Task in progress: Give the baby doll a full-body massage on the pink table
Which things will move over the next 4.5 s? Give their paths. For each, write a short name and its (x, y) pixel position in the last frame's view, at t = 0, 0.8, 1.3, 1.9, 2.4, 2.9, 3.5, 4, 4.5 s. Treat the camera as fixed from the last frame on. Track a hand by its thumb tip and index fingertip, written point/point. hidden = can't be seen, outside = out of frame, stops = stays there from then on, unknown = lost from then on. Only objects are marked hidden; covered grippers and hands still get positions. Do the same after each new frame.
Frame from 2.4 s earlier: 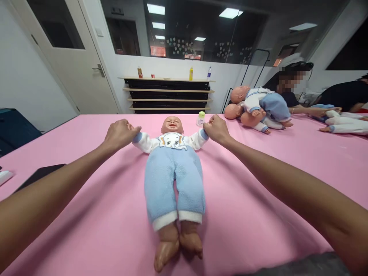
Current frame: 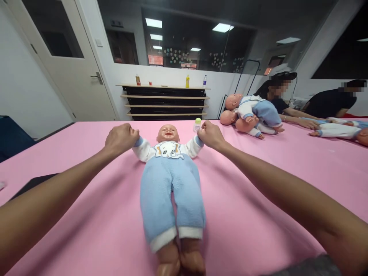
left hand: (136, 135)/(131, 139) (130, 149)/(125, 153) (154, 137)/(150, 135) (152, 132)/(149, 134) (134, 151)/(129, 151) (138, 176)/(133, 177) (147, 130)/(142, 132) (117, 146)/(113, 154) (115, 151)/(108, 156)
right hand: (201, 130)/(202, 128) (209, 147)/(208, 144) (187, 136)/(189, 137) (191, 133)/(192, 135) (209, 144)/(209, 142) (204, 169)/(209, 168) (192, 129)/(191, 129) (213, 139)/(213, 141) (216, 144)/(214, 147)

